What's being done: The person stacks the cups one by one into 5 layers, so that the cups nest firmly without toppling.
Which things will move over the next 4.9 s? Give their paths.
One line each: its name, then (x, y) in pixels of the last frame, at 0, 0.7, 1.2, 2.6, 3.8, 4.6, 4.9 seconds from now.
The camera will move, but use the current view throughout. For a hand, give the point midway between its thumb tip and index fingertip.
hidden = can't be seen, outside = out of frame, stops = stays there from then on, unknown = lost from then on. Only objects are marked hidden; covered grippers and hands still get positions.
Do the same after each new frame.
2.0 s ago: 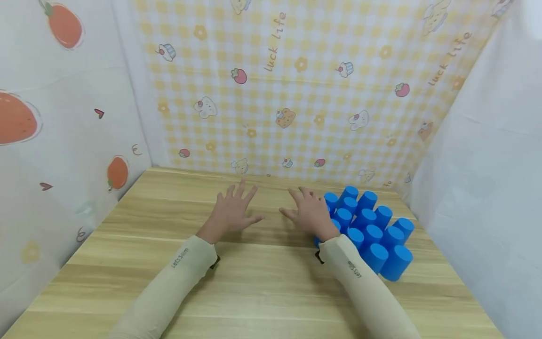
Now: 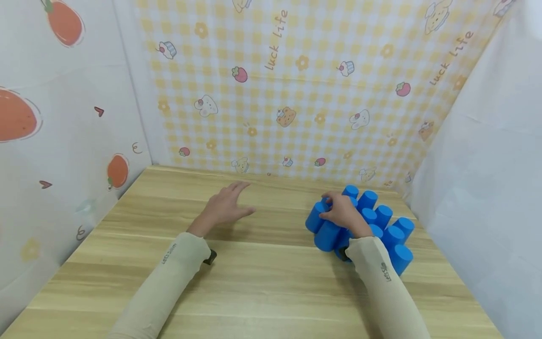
blue plastic cup: (317, 218) (303, 214) (282, 200) (256, 184) stops
left hand: (249, 197) (247, 199) (248, 198) (242, 199) (294, 209) (325, 221) (327, 223)
right hand: (319, 206) (304, 201) (281, 188) (255, 174) (318, 190) (346, 208) (345, 209)

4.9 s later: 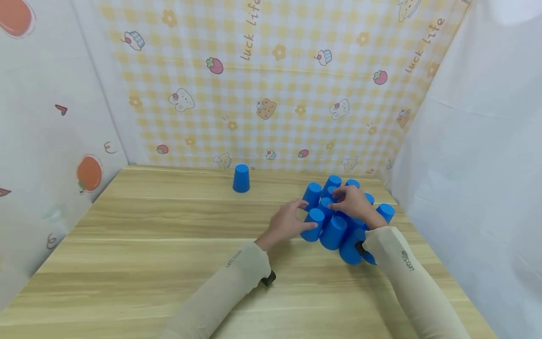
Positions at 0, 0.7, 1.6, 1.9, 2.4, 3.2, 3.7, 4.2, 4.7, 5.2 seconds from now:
blue plastic cup: (313, 225) (313, 223) (288, 212) (273, 206) (250, 197) (234, 194) (227, 191) (223, 181) stops
blue plastic cup: (325, 208) (326, 208) (319, 213) (316, 213) (310, 209) (292, 197) (280, 197) (275, 194) (272, 193) (269, 191)
left hand: (310, 215) (312, 218) (288, 203) (272, 197) (249, 188) (232, 185) (223, 182) (218, 172) stops
right hand: (328, 199) (326, 202) (322, 205) (319, 203) (314, 199) (294, 188) (280, 188) (274, 185) (272, 183) (269, 182)

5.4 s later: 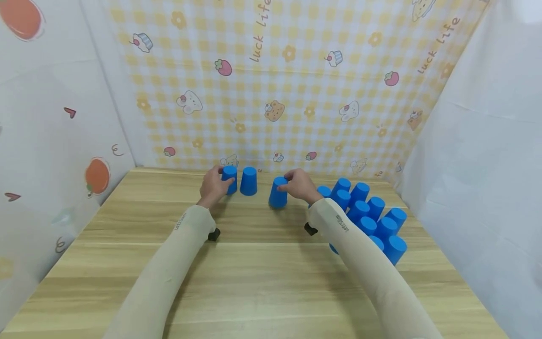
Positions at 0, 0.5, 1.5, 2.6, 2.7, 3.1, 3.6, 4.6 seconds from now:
blue plastic cup: (278, 193) (275, 188) (271, 182) stops
left hand: (224, 173) (224, 174) (227, 175) (227, 178) (226, 178) (226, 178) (220, 172) (237, 179)
right hand: (277, 183) (275, 178) (271, 173) (269, 174) (269, 175) (271, 174) (276, 171) (305, 183)

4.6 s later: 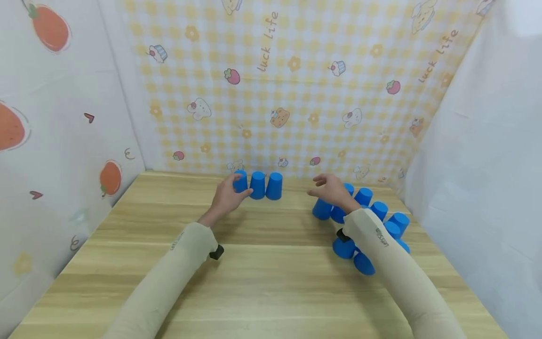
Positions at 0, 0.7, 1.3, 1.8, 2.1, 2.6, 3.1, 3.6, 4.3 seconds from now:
blue plastic cup: (343, 248) (343, 248) (343, 248) (343, 248) (343, 248) (343, 248) (354, 241) (346, 240) (324, 224)
left hand: (243, 182) (282, 198) (316, 214) (334, 224) (341, 228) (351, 234) (349, 234) (345, 232) (323, 215)
right hand: (308, 186) (326, 191) (330, 193) (331, 193) (332, 193) (329, 194) (327, 194) (326, 197) (323, 197)

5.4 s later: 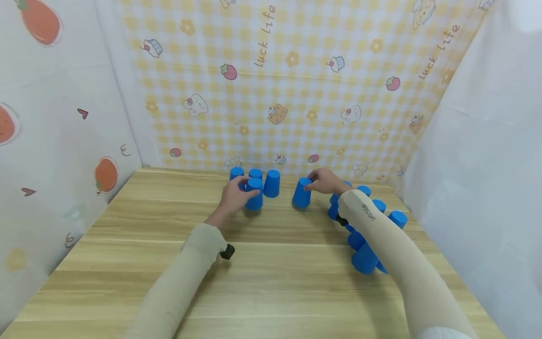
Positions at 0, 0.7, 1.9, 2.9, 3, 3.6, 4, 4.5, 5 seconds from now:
blue plastic cup: (254, 194) (231, 189) (220, 175) (223, 176) (223, 176) (219, 179) stops
blue plastic cup: (302, 193) (294, 190) (291, 187) stops
left hand: (251, 184) (224, 178) (213, 167) (217, 167) (216, 167) (211, 170) stops
right hand: (304, 184) (296, 182) (291, 180) stops

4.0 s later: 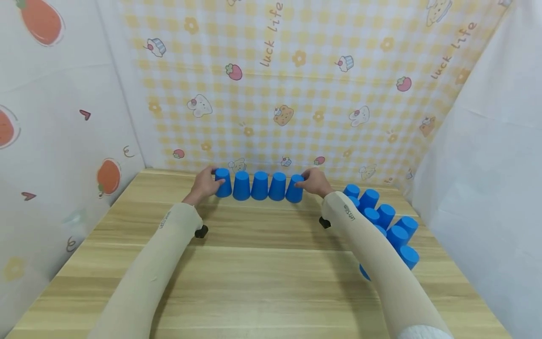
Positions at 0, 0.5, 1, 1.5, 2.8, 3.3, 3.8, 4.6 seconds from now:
left hand: (216, 174) (216, 175) (217, 176) (217, 176) (214, 178) (222, 178) (247, 183) (298, 209)
right hand: (295, 183) (295, 181) (295, 182) (295, 183) (306, 182) (319, 182) (332, 191) (353, 199)

